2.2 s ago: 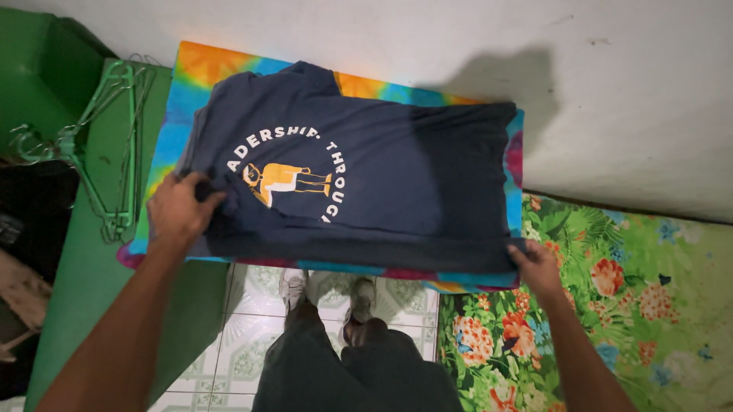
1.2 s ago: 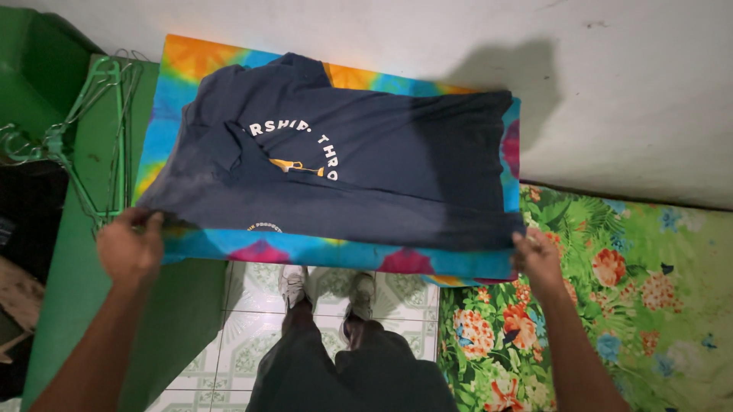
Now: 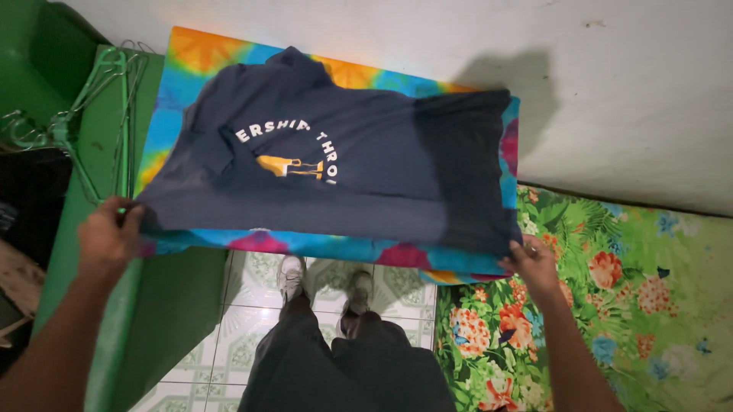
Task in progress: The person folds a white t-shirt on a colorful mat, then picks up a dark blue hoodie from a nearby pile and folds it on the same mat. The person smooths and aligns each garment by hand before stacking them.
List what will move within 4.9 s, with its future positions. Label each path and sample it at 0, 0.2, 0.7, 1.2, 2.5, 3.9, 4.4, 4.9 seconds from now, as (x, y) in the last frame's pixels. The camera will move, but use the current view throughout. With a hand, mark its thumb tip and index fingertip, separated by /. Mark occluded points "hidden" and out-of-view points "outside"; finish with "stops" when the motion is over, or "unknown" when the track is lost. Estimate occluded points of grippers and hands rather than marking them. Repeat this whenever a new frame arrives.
navy printed t-shirt: (334, 160) (333, 166) (315, 166) (311, 157) (343, 170) (330, 184) (318, 179) (313, 172)
left hand: (139, 212)/(135, 208) (144, 217)/(133, 216) (358, 214)/(358, 192) (351, 205)/(350, 165) (169, 223)/(145, 235) (335, 241)/(327, 211) (336, 218)/(341, 209) (351, 215)/(350, 184)
right hand: (514, 245)/(511, 240) (510, 246)/(506, 244) (494, 215)/(494, 209) (493, 203)/(510, 192) (509, 249)/(514, 256) (387, 251)/(401, 219) (455, 239)/(459, 232) (446, 230)/(462, 212)

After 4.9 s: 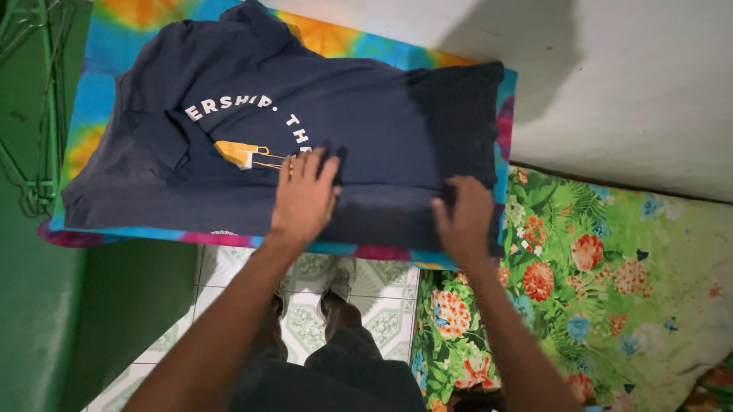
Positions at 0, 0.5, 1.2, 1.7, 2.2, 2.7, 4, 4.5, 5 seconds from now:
navy printed t-shirt: (295, 144) (290, 125) (288, 133) (276, 125) (278, 125) (277, 126) (300, 134) (311, 133) (300, 128)
left hand: (338, 188)/(335, 156) (253, 226)/(247, 177) (141, 185)/(127, 174) (133, 185)/(121, 170) (125, 170)/(139, 170) (107, 146)/(103, 174) (138, 188)/(128, 175) (137, 192)/(125, 180) (146, 198)/(132, 187)
right hand: (436, 200)/(451, 182) (431, 211)/(450, 176) (227, 154)/(239, 140) (165, 110)/(175, 89) (212, 130)/(204, 121) (199, 156)/(194, 133) (303, 185)/(270, 181) (305, 167)/(296, 166) (279, 164)/(262, 143)

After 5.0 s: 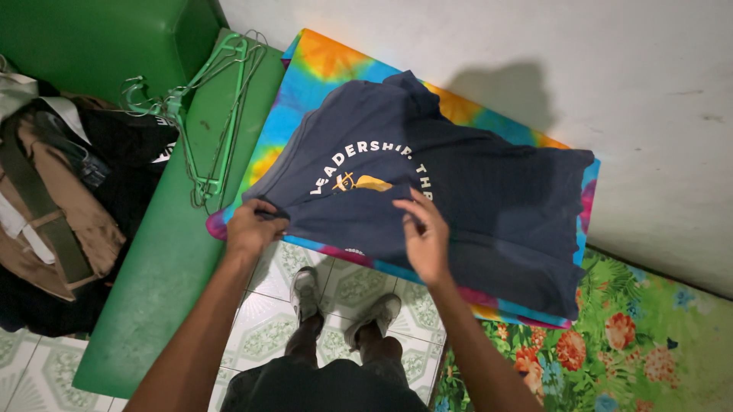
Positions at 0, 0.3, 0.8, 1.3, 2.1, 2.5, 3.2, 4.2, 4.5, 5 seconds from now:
navy printed t-shirt: (428, 197) (429, 195) (421, 199) (421, 200) (430, 200) (412, 182) (394, 146) (393, 142) (388, 144) (387, 146)
left hand: (285, 225)/(274, 213) (284, 217)/(261, 206) (336, 219)/(337, 195) (333, 209)/(331, 195) (324, 213)/(319, 179) (328, 100)/(312, 61) (295, 5)/(280, 1) (278, 20)/(261, 16) (276, 23)/(258, 19) (271, 21)/(258, 13)
right hand: (406, 221)/(400, 204) (404, 226)/(411, 208) (392, 238)/(412, 233) (406, 223)/(416, 222) (510, 277)/(539, 253) (545, 211)/(567, 197) (581, 146)/(578, 156) (585, 145)/(584, 152) (564, 141)/(569, 140) (587, 124)/(576, 131)

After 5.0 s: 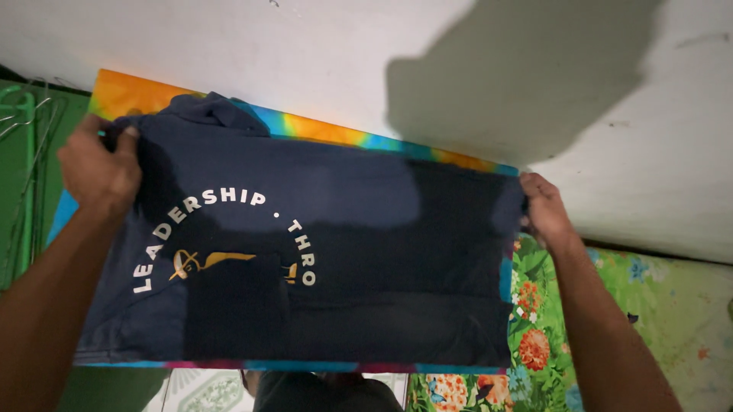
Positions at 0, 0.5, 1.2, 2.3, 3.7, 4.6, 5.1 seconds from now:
navy printed t-shirt: (304, 250) (307, 251) (290, 250) (313, 236) (307, 221) (315, 244) (315, 244)
left hand: (130, 135)/(112, 129) (140, 133)/(105, 110) (252, 179)/(242, 133) (156, 97)/(141, 88) (168, 100)/(154, 94) (224, 149)/(221, 109) (258, 183)/(258, 133)
right hand: (522, 179)/(513, 186) (513, 184)/(529, 182) (482, 213)/(514, 187) (358, 188)/(378, 149) (252, 95)/(261, 97) (318, 153)/(335, 120) (445, 239)/(470, 209)

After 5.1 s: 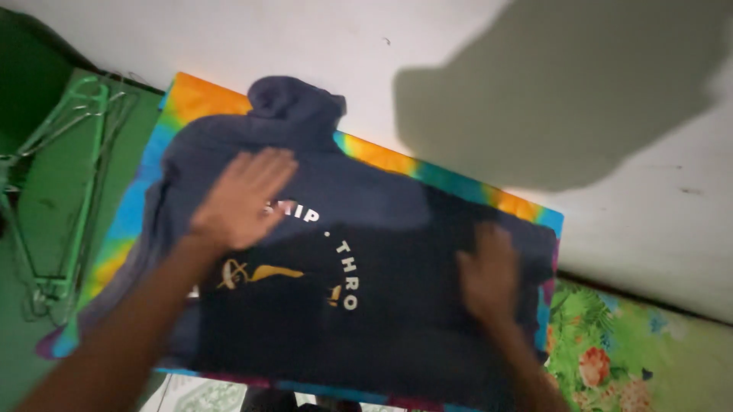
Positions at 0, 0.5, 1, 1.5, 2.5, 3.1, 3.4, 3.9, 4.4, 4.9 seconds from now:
navy printed t-shirt: (332, 270) (332, 270) (332, 270) (333, 263) (343, 295) outside outside outside outside outside
left hand: (287, 205)/(288, 160) (289, 209)/(285, 167) (195, 198)/(176, 151) (200, 115)/(205, 115) (190, 146)/(196, 154) (129, 313)/(141, 292) (148, 335)/(150, 328) (124, 366)/(132, 350) (273, 354)/(263, 323) (358, 349)/(360, 341)
right hand: (461, 256)/(484, 226) (463, 258)/(482, 230) (482, 250)/(501, 223) (510, 235)/(525, 205) (531, 260)/(539, 253) (557, 363)/(560, 342) (555, 394)/(562, 379) outside/(554, 397) (529, 380)/(534, 363) (544, 357)/(542, 356)

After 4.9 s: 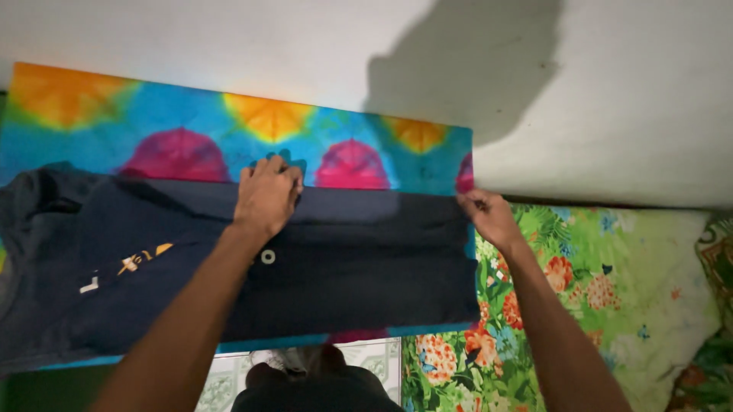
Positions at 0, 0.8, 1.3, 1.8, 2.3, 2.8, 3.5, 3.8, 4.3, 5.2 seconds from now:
navy printed t-shirt: (235, 263) (263, 256) (263, 256) (224, 268) (214, 288) (192, 289) (168, 277) (180, 262) (184, 263) (200, 293)
left hand: (295, 189)/(297, 183) (296, 214)/(265, 167) (309, 222)/(296, 181) (78, 208)/(42, 187) (83, 183)/(73, 176) (75, 180)/(67, 184) (75, 189)/(54, 194) (79, 188)/(61, 188) (71, 188)/(63, 190) (81, 203)/(79, 183)
right hand: (459, 201)/(460, 203) (429, 220)/(456, 190) (360, 228)/(374, 197) (365, 211)/(385, 182) (136, 226)/(169, 200) (202, 302)/(177, 298) (123, 262)/(146, 234) (93, 321)/(107, 316) (162, 257)/(165, 234) (247, 217)/(256, 207)

